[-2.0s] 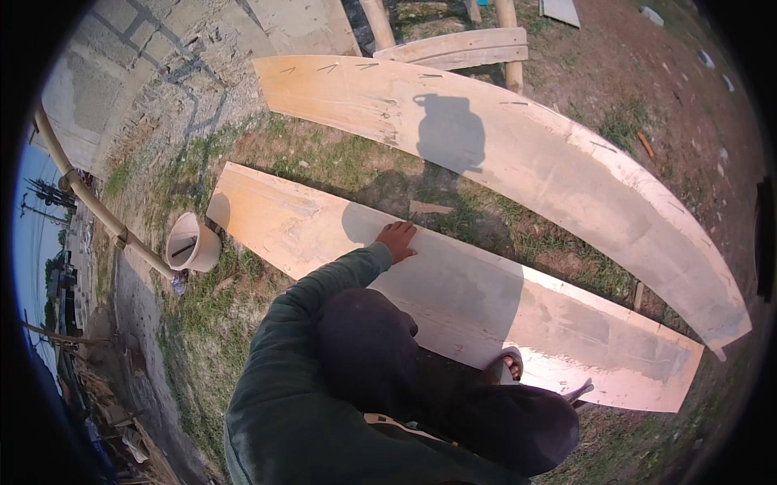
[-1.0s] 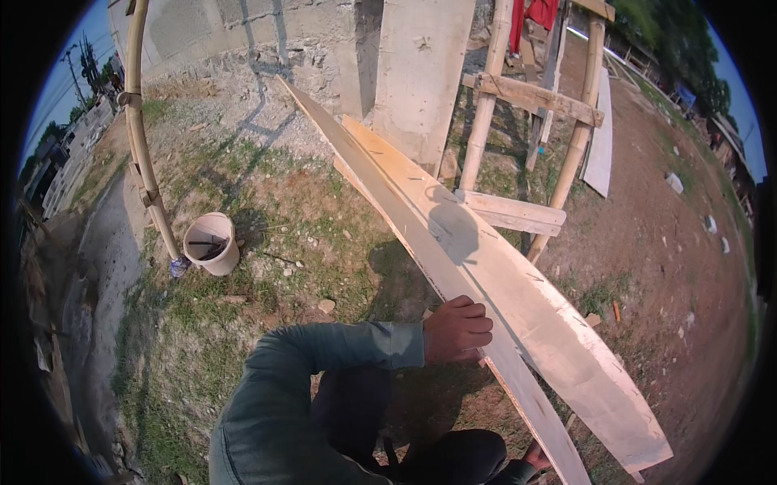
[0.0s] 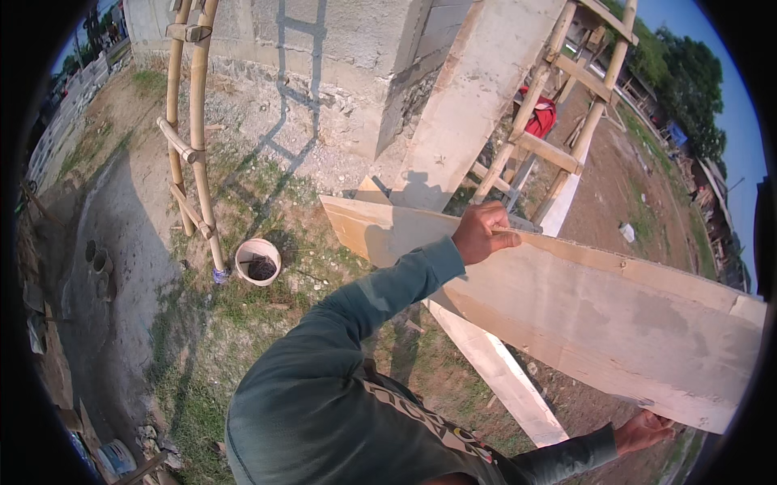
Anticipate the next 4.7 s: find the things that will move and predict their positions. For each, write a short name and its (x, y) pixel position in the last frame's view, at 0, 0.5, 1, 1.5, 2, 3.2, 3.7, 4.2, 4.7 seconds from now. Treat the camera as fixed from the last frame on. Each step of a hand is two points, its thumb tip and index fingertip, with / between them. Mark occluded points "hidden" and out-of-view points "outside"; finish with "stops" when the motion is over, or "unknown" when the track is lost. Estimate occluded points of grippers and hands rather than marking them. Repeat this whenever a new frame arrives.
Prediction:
long plywood board with orange end: (552, 303) (578, 163) (514, 326) (568, 363) (580, 373) (483, 313) (468, 316) (446, 318) (409, 285)
left hand: (519, 241)/(500, 231) (474, 230)/(473, 232) (437, 287)/(436, 296) (580, 353)/(583, 326) (544, 318)/(537, 301) (383, 198)/(385, 184) (549, 415)/(564, 411) (514, 417)/(521, 405) (507, 410)/(513, 401)
right hand: (672, 429)/(676, 403) (549, 348)/(564, 336) (561, 322)/(572, 336) (456, 286)/(463, 282) (618, 444)/(626, 448) (570, 406)/(565, 418) (529, 413)/(526, 427) (513, 425)/(515, 432) (489, 417)/(485, 417)

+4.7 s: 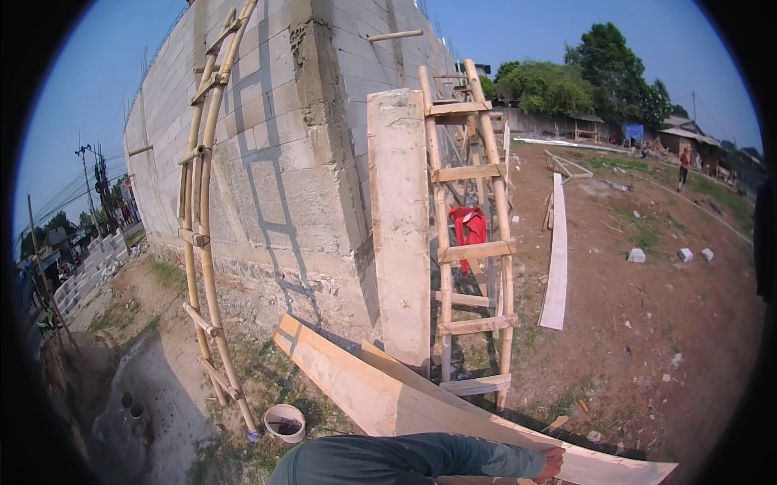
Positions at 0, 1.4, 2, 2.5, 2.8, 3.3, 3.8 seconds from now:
long plywood board with orange end: (382, 400) (425, 420) (414, 432) (403, 430) (405, 424) (424, 385) (376, 250)
left hand: (535, 480)/(538, 469) outside/(525, 475) outside outside outside/(529, 484) (378, 377)/(374, 368) (312, 223)/(302, 215)
right hand: outside outside outside (495, 446)/(507, 441) (511, 446)/(521, 436) (571, 376)/(571, 368) (392, 330)/(406, 318)

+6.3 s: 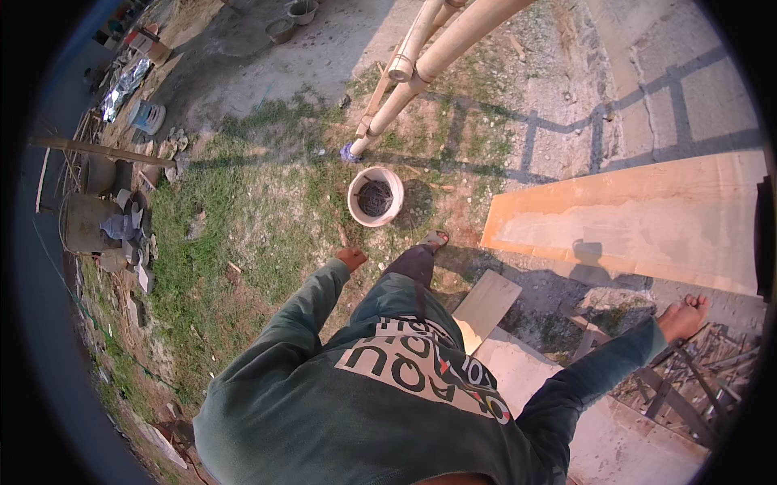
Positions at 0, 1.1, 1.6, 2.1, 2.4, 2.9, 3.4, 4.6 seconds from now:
plywood board with nails and wooden batten: (483, 309) (483, 309) (423, 395) (416, 390) (399, 419) (336, 407) (356, 380) (374, 320)
hatchet with wooden handle: hidden (285, 396) (285, 396) (285, 396) (285, 396) (285, 396) (285, 396) (264, 378)
left hand: (366, 255)/(361, 256) (351, 234)/(344, 231) (305, 266)/(298, 256) (409, 308)/(423, 302) (431, 338)/(458, 347) (405, 315)/(414, 319) (411, 289)/(418, 292) (414, 263)/(423, 263)
right hand: (704, 302)/(706, 298) (376, 375)/(374, 374) (413, 384)/(415, 385) (384, 388)/(384, 387) (359, 416)/(363, 415) (339, 419)/(338, 419) (358, 405)/(357, 405) (271, 405)/(267, 400)

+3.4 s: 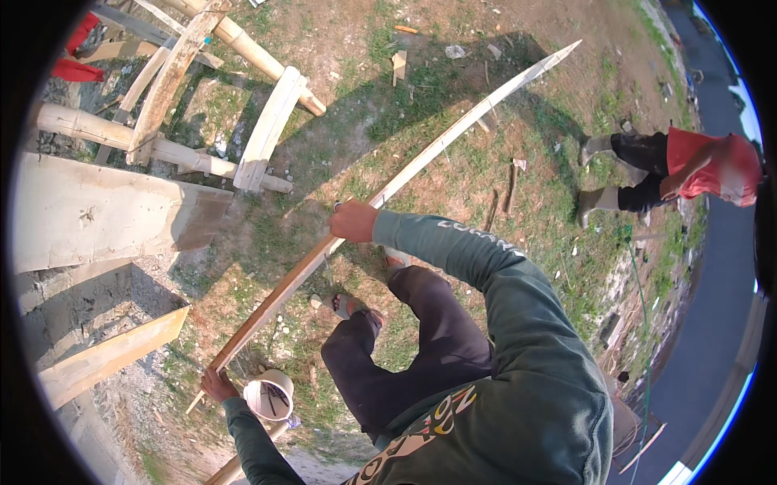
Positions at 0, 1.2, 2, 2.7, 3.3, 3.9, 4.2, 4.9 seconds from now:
plywood board with nails and wooden batten: (370, 209) (350, 218) (321, 226) (298, 256) (291, 257) (304, 244) (309, 235) (311, 239)
hatchet with wooden handle: (492, 211) (513, 221) (424, 144) (262, 273) (248, 269) (269, 277) (275, 281) (293, 243)
left hand: (220, 369)/(213, 367) (242, 332)/(234, 328) (246, 301)/(234, 297) (246, 271)/(244, 266) (245, 274)/(242, 270) (241, 279)/(239, 275) (241, 277)/(239, 273) (263, 233)/(264, 242)
right hand: (345, 229)/(347, 229) (527, 188)/(529, 195) (422, 171)/(421, 171) (282, 279)/(273, 272) (269, 284)/(266, 277) (289, 280)/(283, 273) (292, 284)/(290, 277) (307, 263)/(307, 254)

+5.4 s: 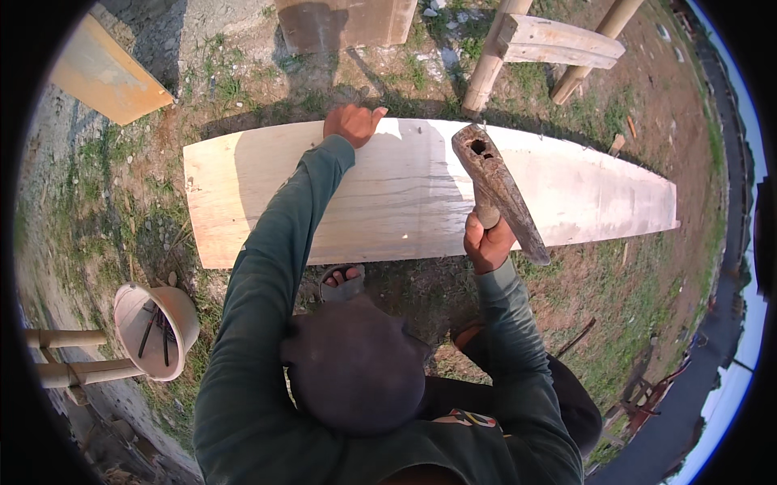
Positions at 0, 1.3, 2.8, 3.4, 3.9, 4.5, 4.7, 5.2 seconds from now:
plywood board with nails and wooden batten: (431, 188) (441, 186) (458, 198) (481, 194) (504, 187) (533, 190) (537, 190) (541, 195)
hatchet with wooden handle: (489, 194) (459, 184) (518, 169) (586, 201) (514, 232) (544, 231) (571, 184) (541, 237)
left hand: (382, 110)/(360, 126) (376, 120)/(353, 131) (377, 129)/(351, 124) (389, 130)/(364, 116) (483, 126)/(460, 124) (511, 138)/(497, 135) (516, 140)/(505, 136) (512, 138)/(503, 134)
right hand: (460, 202)/(480, 193) (433, 212)/(445, 216) (506, 202)/(519, 204) (592, 235)/(600, 241) (515, 267)/(518, 270) (565, 254)/(577, 239) (570, 238)/(580, 235) (568, 248)/(582, 245)

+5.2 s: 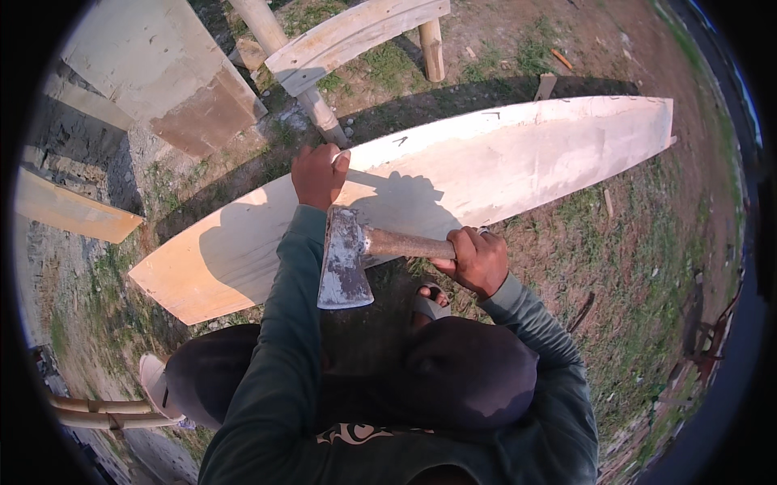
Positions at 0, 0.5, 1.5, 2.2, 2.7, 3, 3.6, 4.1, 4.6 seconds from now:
plywood board with nails and wooden batten: (413, 194) (423, 193) (418, 185) (441, 178) stops
hatchet with wooden handle: (388, 245) (448, 174) (449, 202) (500, 179) (517, 150) (515, 143) (525, 182) (507, 141) (514, 150)
left hand: (347, 156)/(337, 157) (351, 155)/(339, 157) (375, 144)/(366, 143) (401, 133)/(379, 132) (407, 131)/(390, 134) (412, 134)/(392, 132) (416, 137)/(394, 130) (413, 141)/(391, 130) (415, 139)/(390, 136)
right hand: (437, 245)/(461, 234) (454, 207)/(470, 205) (436, 221)/(437, 224) (484, 209)/(483, 216) (508, 186)/(514, 196) (508, 180)/(512, 192) (511, 195)/(504, 199) (498, 171)/(484, 188) (492, 174)/(488, 187)

